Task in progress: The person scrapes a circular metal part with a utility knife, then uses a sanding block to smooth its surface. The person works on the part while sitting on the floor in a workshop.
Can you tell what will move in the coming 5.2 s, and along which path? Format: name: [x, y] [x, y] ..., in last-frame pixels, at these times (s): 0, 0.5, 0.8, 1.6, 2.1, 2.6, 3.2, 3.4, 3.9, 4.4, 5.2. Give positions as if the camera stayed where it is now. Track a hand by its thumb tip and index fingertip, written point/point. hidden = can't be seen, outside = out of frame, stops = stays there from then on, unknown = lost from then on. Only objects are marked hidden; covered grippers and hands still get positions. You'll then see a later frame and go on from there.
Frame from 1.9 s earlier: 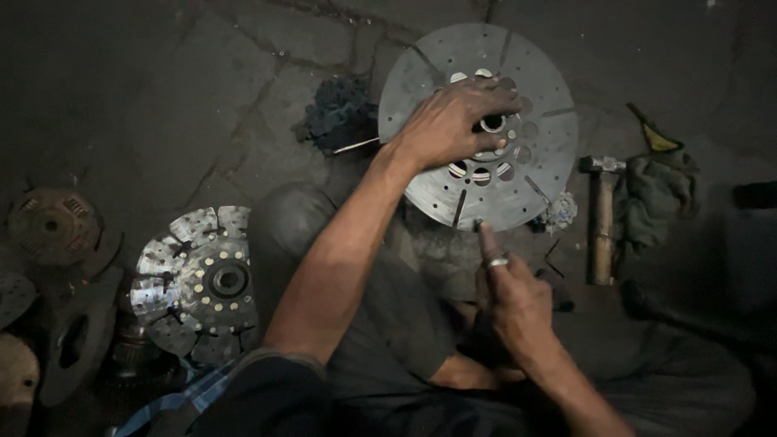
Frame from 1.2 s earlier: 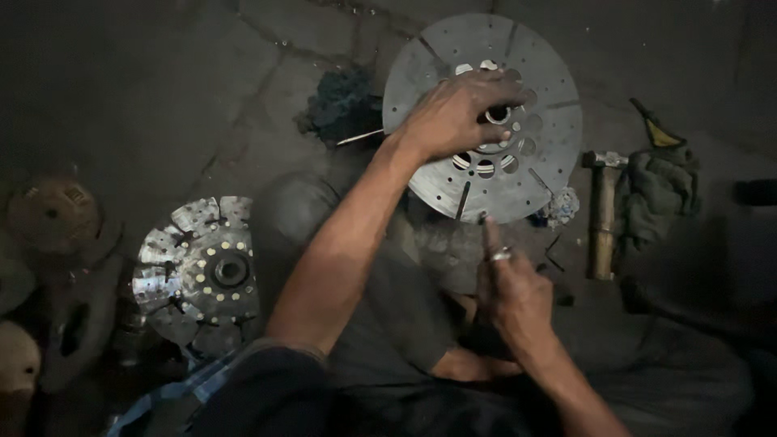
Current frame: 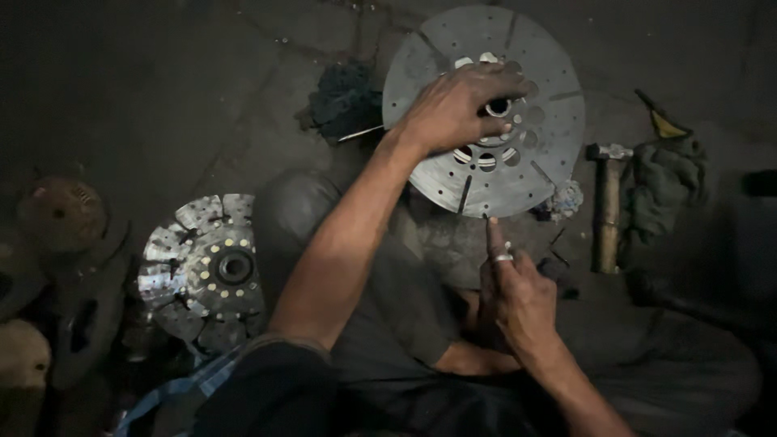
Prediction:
green utility knife: [492, 257] [498, 255] [507, 247] [493, 255] [496, 254] [512, 244] [523, 244] [550, 237] [542, 238] [564, 246] [542, 272]
left hand: [503, 131]/[523, 85] [504, 132]/[523, 86] [504, 130]/[521, 85] [503, 131]/[521, 85] [507, 131]/[524, 85] [508, 130]/[522, 84] [512, 127]/[522, 83] [511, 127]/[522, 84] [513, 126]/[522, 87] [513, 135]/[520, 84] [506, 139]/[537, 102]
right hand: [493, 263]/[495, 217] [498, 260]/[500, 216] [503, 265]/[505, 218] [491, 259]/[499, 216] [502, 260]/[498, 221] [512, 251]/[509, 213] [523, 252]/[522, 215] [534, 245]/[536, 212] [542, 243]/[544, 214] [560, 247]/[561, 245] [531, 265]/[541, 244]

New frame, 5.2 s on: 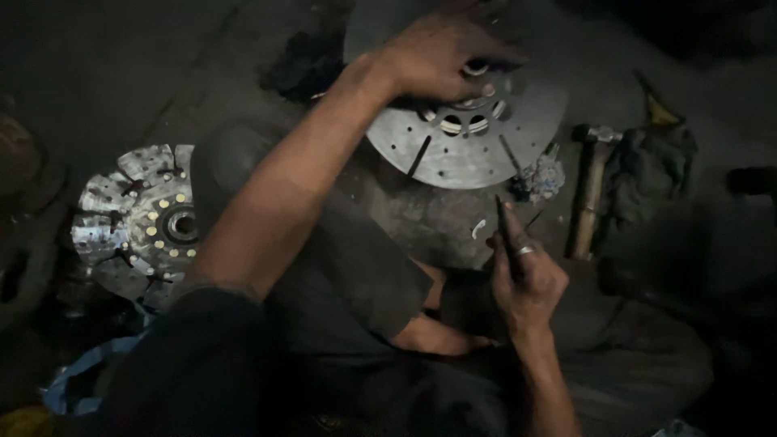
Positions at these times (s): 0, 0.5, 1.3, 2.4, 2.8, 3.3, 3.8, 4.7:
green utility knife: [509, 243] [482, 219] [510, 217] [492, 229] [519, 205] [520, 202] [496, 214] [500, 221]
left hand: [485, 99]/[520, 58] [505, 85]/[512, 50] [504, 89]/[514, 56] [501, 86]/[512, 58] [501, 84]/[512, 58] [505, 86]/[516, 55] stops
right hand: [499, 235]/[509, 211] [482, 216]/[482, 185] [509, 225]/[507, 211] [498, 237]/[500, 208] [520, 226]/[518, 186] [514, 218]/[511, 172] [508, 219]/[499, 175] [509, 237]/[505, 186]

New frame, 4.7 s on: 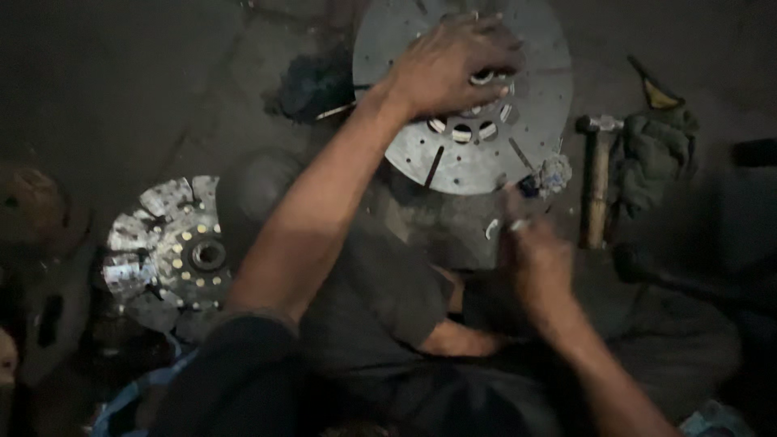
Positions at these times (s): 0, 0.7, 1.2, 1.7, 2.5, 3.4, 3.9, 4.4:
large gray perforated clutch plate: [469, 83] [471, 78] [462, 90] [489, 88] outside [470, 113] stops
green utility knife: [507, 225] [518, 234] [556, 225] [600, 231] [611, 242] [527, 253] [495, 260] [502, 265]
left hand: [503, 95]/[513, 64] [507, 95]/[520, 56] [501, 87]/[497, 28] [512, 212]/[534, 120] outside [392, 54]/[366, 77] [396, 71]/[367, 56] [398, 77]/[383, 76]
right hand: [518, 239]/[510, 189] [513, 248]/[511, 202] [549, 224]/[560, 229] [612, 218]/[617, 199] [628, 232]/[636, 199] [514, 255]/[535, 215] [494, 261]/[501, 228] [494, 258]/[500, 230]

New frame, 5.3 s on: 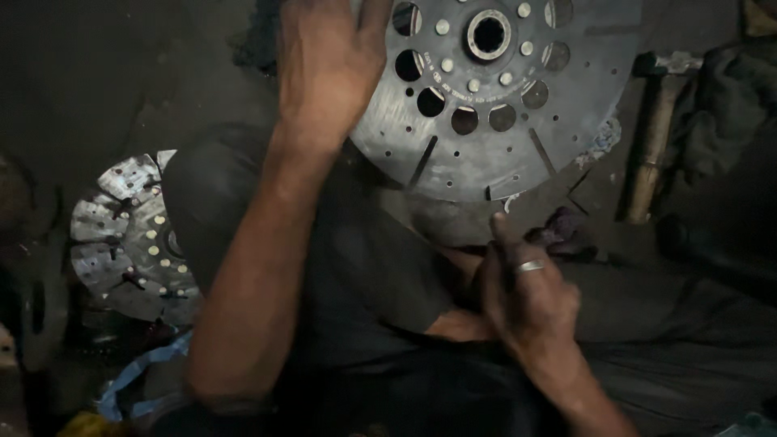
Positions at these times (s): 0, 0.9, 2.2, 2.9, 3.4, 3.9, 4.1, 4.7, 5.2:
green utility knife: [500, 248] [522, 264] [482, 243] [482, 246] [488, 233] [461, 245] [460, 247] [458, 247] [475, 223]
right hand: [507, 243]/[520, 221] [511, 249]/[521, 216] [467, 242]/[476, 204] [464, 239]/[468, 205] [466, 248]/[471, 223] [455, 244]/[461, 208] [451, 244]/[455, 208] [443, 247]/[449, 209] [462, 233]/[466, 199]

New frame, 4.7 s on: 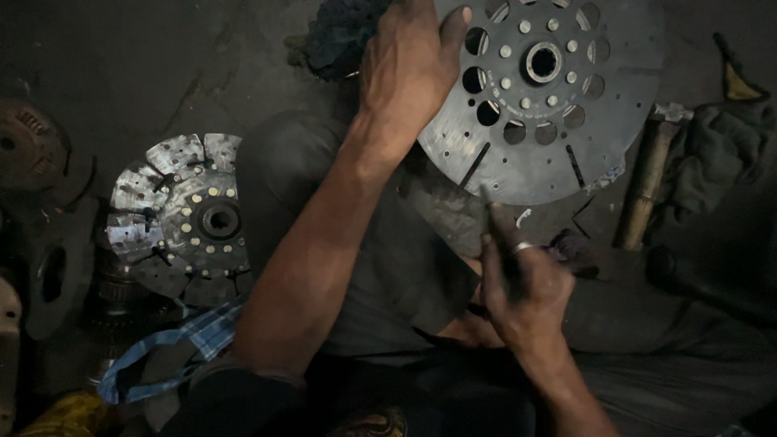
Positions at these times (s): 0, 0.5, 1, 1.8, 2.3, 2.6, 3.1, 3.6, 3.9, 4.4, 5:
green utility knife: [501, 242] [517, 222] [501, 224] [500, 229] [504, 224] [506, 217] [500, 222] [560, 195] [544, 163] stops
left hand: [465, 13]/[436, 3] [466, 10]/outside [467, 7]/outside [468, 9]/outside [468, 7]/outside [464, 6]/outside [464, 3]/outside [462, 0]/outside outside [465, 2]/outside [463, 4]/outside
right hand: [484, 242]/[498, 206] [503, 231]/[512, 199] [499, 245]/[494, 199] [509, 250]/[500, 196] [509, 241]/[498, 191] [507, 231]/[497, 183] [505, 233]/[500, 183] [548, 204]/[550, 158] [545, 171]/[552, 127] stops

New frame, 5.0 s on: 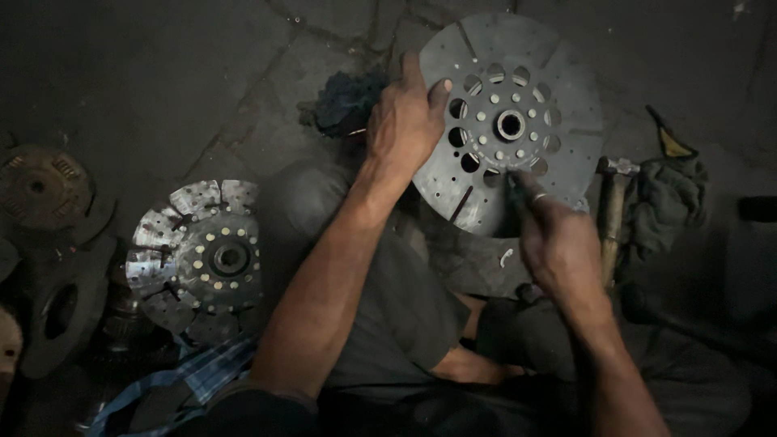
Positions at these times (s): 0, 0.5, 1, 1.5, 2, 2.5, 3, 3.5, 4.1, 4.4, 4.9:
large gray perforated clutch plate: [507, 125] [505, 123] [506, 121] [511, 122] [514, 119] [514, 122] [514, 121] [519, 120] [531, 146] [505, 178] [534, 121]
green utility knife: [521, 202] [522, 204] [540, 193] [544, 192] [552, 181] [556, 178] [558, 182] [567, 219] [592, 250] [576, 268] [700, 267]
left hand: [449, 82]/[417, 60] [448, 81]/[417, 59] [448, 82]/[418, 55] [449, 80]/[417, 53] [448, 79]/[416, 45] [449, 78]/[415, 43] [450, 77]/[416, 41] [451, 73]/[415, 27] [453, 99]/[412, 55] [453, 161]/[412, 110] [578, 261]/[575, 223]
right hand: [525, 205]/[525, 172] [525, 208]/[527, 179] [537, 199]/[538, 167] [536, 195]/[537, 158] [551, 189]/[548, 153] [554, 185]/[548, 148] [559, 190]/[559, 153] [577, 224]/[573, 198] [586, 253]/[587, 228] [569, 275]/[576, 253] [688, 271]/[701, 234]

